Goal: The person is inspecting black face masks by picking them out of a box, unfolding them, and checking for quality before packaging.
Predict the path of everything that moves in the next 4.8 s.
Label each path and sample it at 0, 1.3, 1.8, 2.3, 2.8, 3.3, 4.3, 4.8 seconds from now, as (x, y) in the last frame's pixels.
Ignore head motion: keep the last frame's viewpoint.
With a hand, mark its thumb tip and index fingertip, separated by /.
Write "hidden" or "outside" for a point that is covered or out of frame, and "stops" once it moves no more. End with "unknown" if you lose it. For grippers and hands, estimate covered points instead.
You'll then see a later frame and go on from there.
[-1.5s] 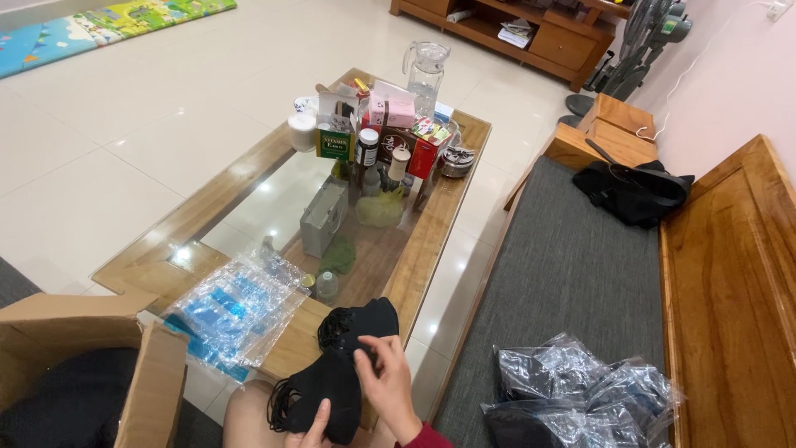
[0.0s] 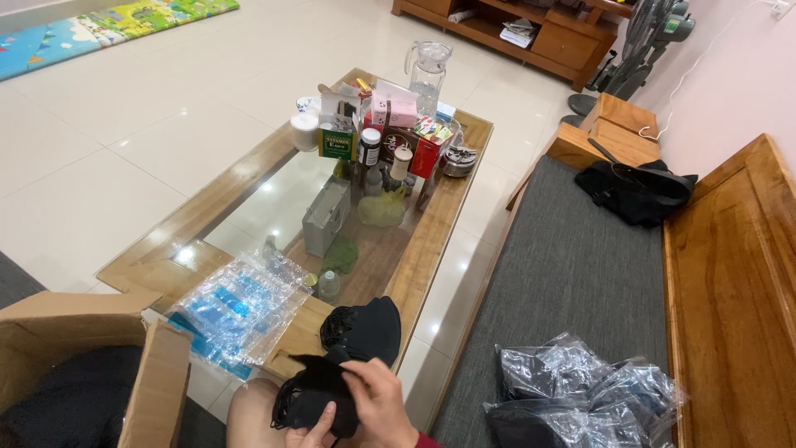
black face mask: (323, 380) (369, 332) (368, 332) (369, 328) (369, 328) (369, 328) (369, 328) hidden
black face mask: hidden (322, 395) (323, 395) (322, 395) (326, 395) (326, 397) (316, 386) (367, 327)
left hand: (328, 411)/(314, 389) (328, 411)/(325, 408) (328, 411)/(324, 403) (328, 410)/(328, 408) (334, 412)/(330, 400) (336, 412)/(325, 393) (324, 402)/(314, 387) unknown
right hand: (348, 378)/(343, 366) (382, 345)/(386, 331) (382, 345)/(385, 332) (382, 348)/(385, 333) (350, 366)/(355, 342) (344, 376)/(344, 352) (340, 395)/(337, 383) (383, 338)/(385, 332)

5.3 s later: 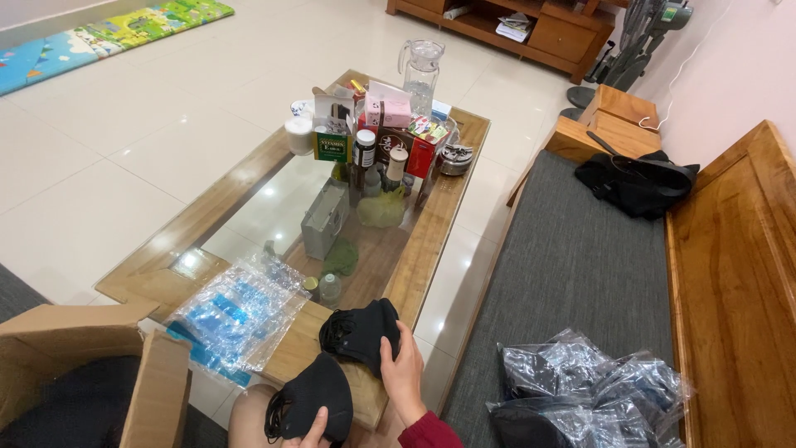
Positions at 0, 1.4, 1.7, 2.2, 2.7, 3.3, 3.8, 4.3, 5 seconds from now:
black face mask: (316, 397) (320, 395) (323, 394) (326, 397) (323, 400) (312, 388) (353, 338) (363, 335) (363, 332)
left hand: (321, 415)/(311, 397) (321, 411)/(308, 392) (325, 411)/(319, 397) (333, 413)/(328, 398) (335, 415)/(328, 403) (316, 407)/(300, 393) (320, 414)/(309, 396) (323, 415)/(310, 397) (325, 414)/(321, 404)
right hand: (384, 341)/(397, 323) (389, 343)/(389, 330) (375, 350)/(372, 341) (346, 367)/(347, 348) (343, 375)/(343, 368) (336, 399)/(337, 383) (372, 349)/(371, 337) (383, 344)/(393, 326) (381, 343)/(385, 329)

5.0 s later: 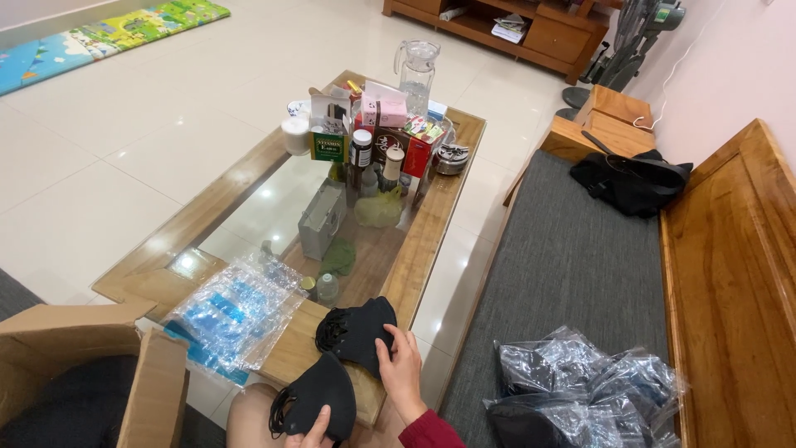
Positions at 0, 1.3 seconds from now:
right hand: (380, 342)/(384, 328) (346, 366)/(348, 343)

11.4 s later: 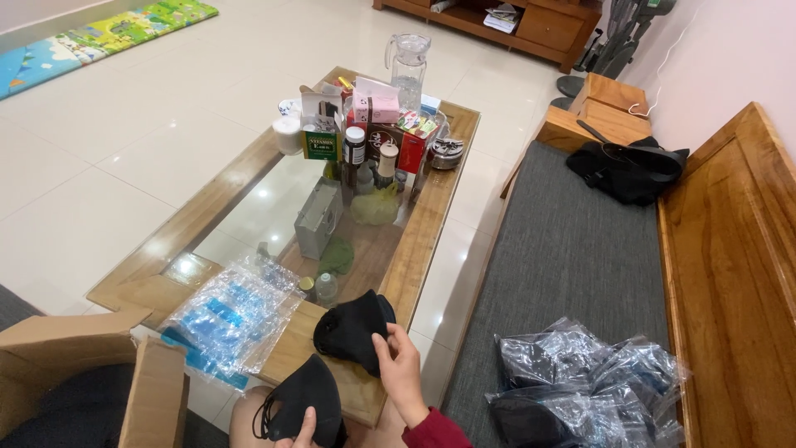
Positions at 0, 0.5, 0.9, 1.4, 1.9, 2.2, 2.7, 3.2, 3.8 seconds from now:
black face mask: hidden hidden hidden (317, 398) (327, 396) (327, 398) (310, 391) (321, 381) (356, 333)
right hand: (377, 338)/(378, 333) (379, 341)/(389, 318) (377, 343)/(382, 324) (378, 341)/(380, 326) (353, 357)/(355, 336) (342, 372)/(340, 353) (326, 402)/(335, 376) (345, 381)/(340, 369) (375, 345)/(383, 325)

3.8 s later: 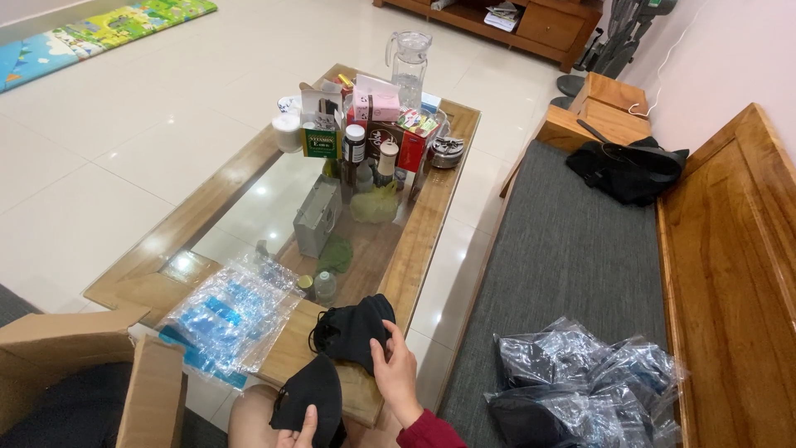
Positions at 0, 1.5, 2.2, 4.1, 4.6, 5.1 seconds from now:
black face mask: (311, 397) (318, 396) (322, 397) (356, 332) stops
left hand: (313, 415)/(301, 399) (320, 411)/(317, 405) (328, 413)/(327, 399) unknown
right hand: (375, 344)/(383, 324) (375, 344)/(381, 327) (339, 376)/(338, 364) (376, 344)/(386, 320) (374, 344)/(381, 325) (378, 343)/(377, 331)

